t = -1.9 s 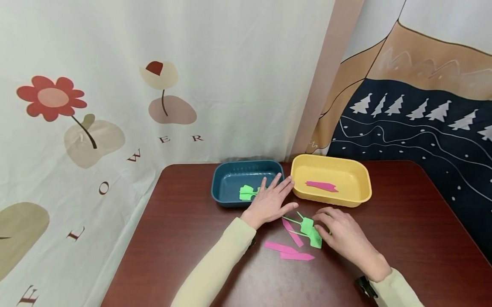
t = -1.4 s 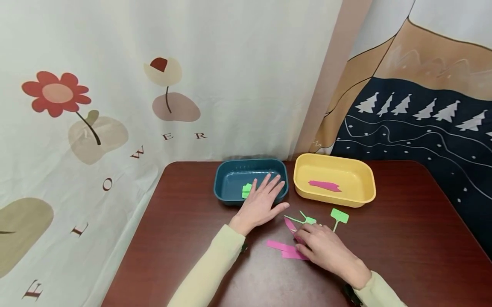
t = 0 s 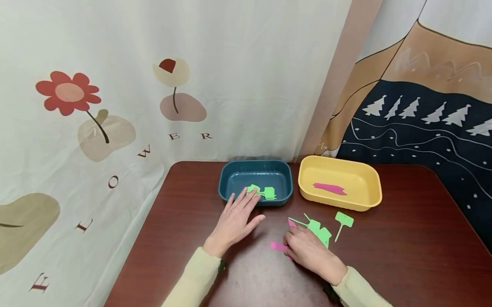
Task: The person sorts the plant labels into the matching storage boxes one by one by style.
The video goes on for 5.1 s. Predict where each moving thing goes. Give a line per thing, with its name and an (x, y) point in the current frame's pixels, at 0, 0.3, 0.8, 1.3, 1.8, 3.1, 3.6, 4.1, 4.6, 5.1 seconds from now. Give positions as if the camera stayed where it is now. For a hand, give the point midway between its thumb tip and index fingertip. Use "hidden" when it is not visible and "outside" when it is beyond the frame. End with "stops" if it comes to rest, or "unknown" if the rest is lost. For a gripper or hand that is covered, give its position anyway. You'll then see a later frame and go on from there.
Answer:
pink pointed plant label: (282, 247) (281, 251) (286, 249) (303, 228) (326, 213) (339, 189) (332, 180) (328, 183) (329, 185) (330, 187)
left hand: (255, 207) (254, 207) (255, 207) (259, 208) (274, 209) unknown
right hand: (280, 249) (280, 251) (282, 249) (299, 234) (324, 217) (337, 190) (328, 182) stops

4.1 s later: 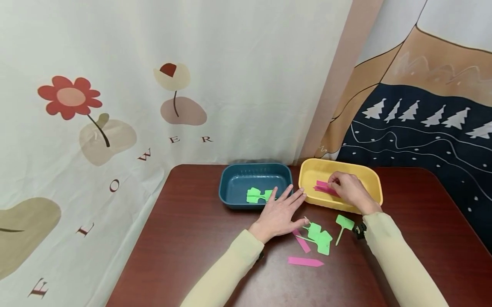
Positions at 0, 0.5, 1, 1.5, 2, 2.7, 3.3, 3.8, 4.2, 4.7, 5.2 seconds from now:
right hand: (323, 185) (324, 187) (325, 184) (328, 189) (330, 203) (333, 212) stops

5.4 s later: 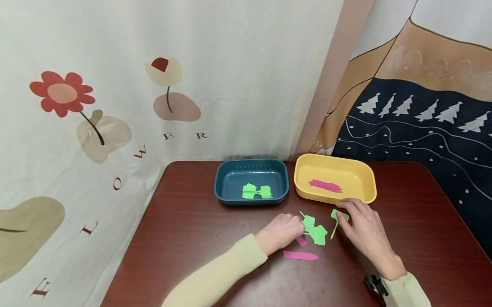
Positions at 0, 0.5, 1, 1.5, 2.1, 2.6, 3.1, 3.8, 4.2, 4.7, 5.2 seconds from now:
green T-shaped plant label: (314, 236) (314, 235) (300, 230) (269, 219) (251, 199) (257, 185) (260, 184) (261, 189) stops
left hand: (290, 232) (290, 233) (273, 231) (245, 224) (226, 208) (231, 191) (233, 185) (238, 185) (250, 183) (270, 199) (289, 220)
right hand: (331, 211) (331, 212) (326, 211) (299, 210) (276, 209) (275, 210) (275, 210) (275, 209) (285, 202) (309, 197) (319, 198)

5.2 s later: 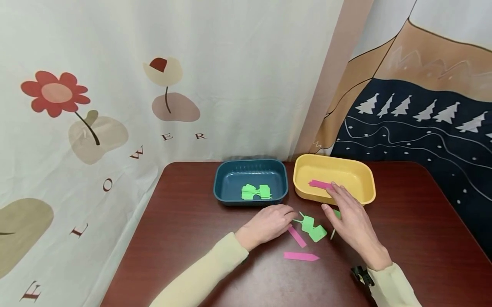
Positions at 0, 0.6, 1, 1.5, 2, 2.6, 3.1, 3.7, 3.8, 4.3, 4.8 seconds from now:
green T-shaped plant label: (303, 223) (303, 223) (304, 224) (304, 225) (304, 226) (299, 218) (278, 205) (258, 192) (254, 189) (258, 183) (264, 186)
left hand: (288, 221) (289, 221) (288, 221) (292, 221) (290, 224) (281, 216) (260, 208) (241, 196) (240, 192) (245, 184) (251, 186)
right hand: (318, 199) (318, 201) (317, 201) (317, 201) (318, 202) (319, 201) (307, 205) (286, 209) (283, 208) (275, 209) (274, 210)

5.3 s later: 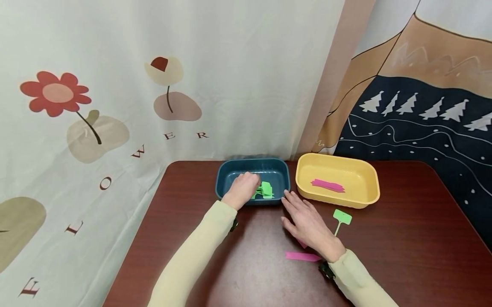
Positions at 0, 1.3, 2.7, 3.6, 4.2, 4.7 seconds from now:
pink pointed plant label: (302, 243) (302, 243) (295, 233) (296, 230) (299, 233) (315, 229)
left hand: (247, 185) (252, 197) (255, 218) (266, 214) (277, 206) (289, 202)
right hand: (276, 210) (316, 208) (292, 237) (298, 236) (298, 235) (315, 234)

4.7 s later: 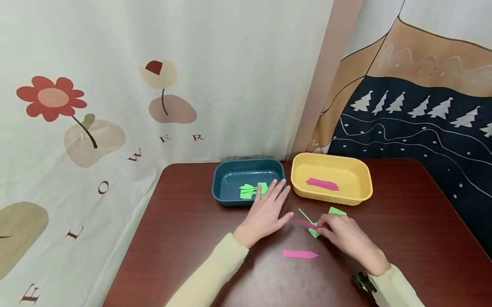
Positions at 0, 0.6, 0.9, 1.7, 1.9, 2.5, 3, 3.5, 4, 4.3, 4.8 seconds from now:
pink pointed plant label: (311, 225) (336, 211) (337, 209) (326, 186) (323, 180) (318, 182) stops
left hand: (285, 201) (297, 199) (297, 200) (294, 203) unknown
right hand: (311, 232) (335, 217) (336, 213) (326, 186) (322, 181) (315, 182) (318, 180) (319, 185) (313, 211) (304, 223) (293, 244)

